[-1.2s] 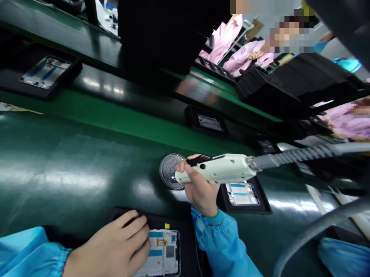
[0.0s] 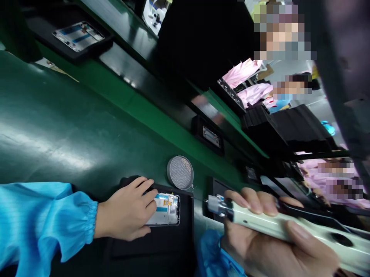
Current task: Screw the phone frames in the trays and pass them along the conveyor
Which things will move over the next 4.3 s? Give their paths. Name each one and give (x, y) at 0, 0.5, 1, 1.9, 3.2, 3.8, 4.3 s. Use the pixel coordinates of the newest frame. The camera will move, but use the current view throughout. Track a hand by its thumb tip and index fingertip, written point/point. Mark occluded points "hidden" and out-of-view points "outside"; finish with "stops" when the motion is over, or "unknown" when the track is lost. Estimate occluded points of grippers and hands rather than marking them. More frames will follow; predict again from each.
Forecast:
white electric screwdriver: (295, 233) (230, 207) (228, 207) (226, 208) outside outside outside
phone frame with blue strips: (155, 209) (155, 209) (155, 209) (155, 209) (190, 255) (190, 252) (195, 255)
left hand: (151, 229)/(152, 203) (152, 229)/(152, 203) (153, 230)/(152, 204) (152, 231)/(151, 204) (166, 251)/(177, 239) (156, 240)/(181, 236) (157, 241)/(183, 238)
right hand: (274, 214)/(277, 202) (197, 192)/(200, 182) (196, 192)/(199, 183) (185, 191)/(189, 188) outside (364, 256)/outside (345, 244)/(355, 241)

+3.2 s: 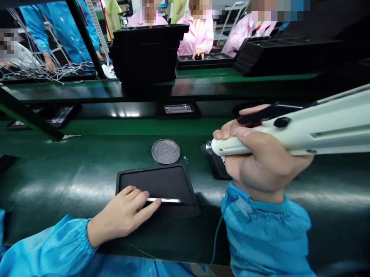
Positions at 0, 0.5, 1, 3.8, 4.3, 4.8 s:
white electric screwdriver: (301, 131) (315, 125) (298, 123) (228, 120) (234, 109) (244, 116)
phone frame with blue strips: (156, 200) (159, 199) (158, 198) (107, 110) stops
black foam tray: (178, 109) (178, 109) (178, 109) (156, 107) (153, 143) (148, 199)
phone frame with blue strips: (179, 109) (179, 109) (179, 109) (157, 106) (156, 144) (154, 206)
left hand: (145, 206)/(158, 198) (140, 203)/(164, 197) (142, 204)/(167, 198) (149, 119)/(148, 114) unknown
right hand: (238, 130)/(250, 119) (237, 126)/(244, 118) (229, 127)/(233, 120) (210, 119)/(214, 114) (219, 108)/(219, 107) (215, 118)/(225, 119)

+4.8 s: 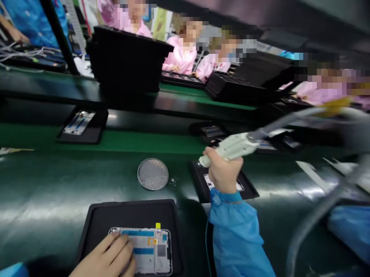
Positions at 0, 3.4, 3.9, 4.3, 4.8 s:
white electric screwdriver: (230, 148) (165, 159) (166, 160) (164, 174) (162, 198)
black foam tray: (133, 240) hidden hidden (133, 229) (133, 229)
phone frame with blue strips: (140, 250) hidden hidden (141, 228) (141, 228)
right hand: (205, 145)/(213, 147) (142, 167)/(151, 154) (145, 164)/(152, 153) unknown

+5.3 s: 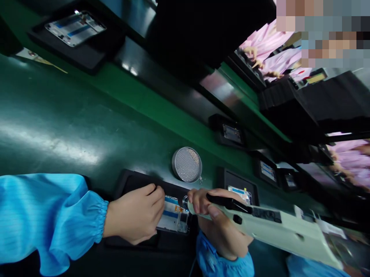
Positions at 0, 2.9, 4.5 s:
white electric screwdriver: (260, 225) outside outside
phone frame with blue strips: (165, 214) (196, 262) (188, 254)
left hand: (160, 228)/(162, 203) (177, 271)/(185, 252) (170, 256)/(189, 244)
right hand: (212, 205)/(214, 193) (350, 234)/(364, 253) (360, 240)/outside

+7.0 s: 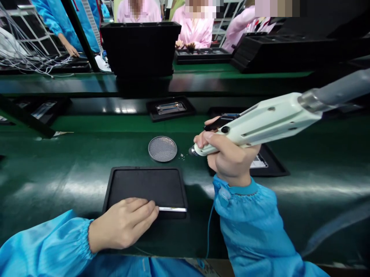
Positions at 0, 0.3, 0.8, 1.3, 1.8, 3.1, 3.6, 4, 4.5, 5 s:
white electric screwdriver: (257, 125) (258, 124) (256, 124) (257, 125) (258, 125) (259, 124) (253, 125) (254, 123) (250, 124) (203, 134)
phone frame with blue strips: (158, 209) (158, 208) (158, 203) (157, 205) (157, 205) (156, 201) (157, 203) (158, 204) (158, 200) (141, 180)
left hand: (147, 221)/(159, 210) (148, 220)/(159, 208) (149, 214)/(159, 203) (148, 215)/(158, 205) (147, 215)/(158, 204) (145, 204)/(156, 201) (147, 213)/(157, 205) (148, 213)/(157, 204) (147, 197)/(154, 191) (132, 167)/(139, 166)
right hand: (204, 134)/(210, 138) (204, 134)/(211, 136) (204, 133)/(211, 137) (205, 133)/(210, 140) (205, 133)/(209, 137) (205, 131)/(208, 128) (204, 133)/(208, 128) (203, 132)/(208, 128) (203, 132)/(209, 129) (191, 139)/(196, 136)

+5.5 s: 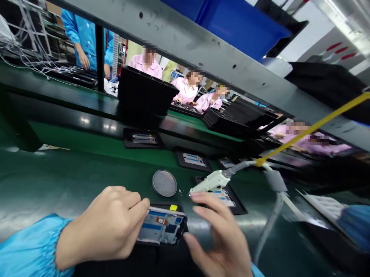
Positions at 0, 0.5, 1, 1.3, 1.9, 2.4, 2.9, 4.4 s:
white electric screwdriver: (210, 183) (210, 183) (210, 183) (210, 183) (210, 183) (210, 183) (210, 183) (240, 159)
phone frame with blue strips: (153, 226) (146, 248) (147, 249) (149, 247) (148, 249) (148, 247) (151, 235) (73, 123)
left hand: (141, 211)/(149, 208) (128, 225)/(134, 234) (138, 219)/(146, 234) (139, 217)/(139, 222) (138, 216)/(136, 221) (139, 215)/(137, 220) (149, 218)/(150, 224) (121, 144)/(120, 139)
right hand: (192, 228)/(195, 212) (155, 227)/(150, 229) (157, 224)/(154, 225) (157, 227)/(149, 222) (156, 226)/(149, 223) (156, 224)/(150, 224) (197, 200)/(202, 198) (215, 162)/(217, 162)

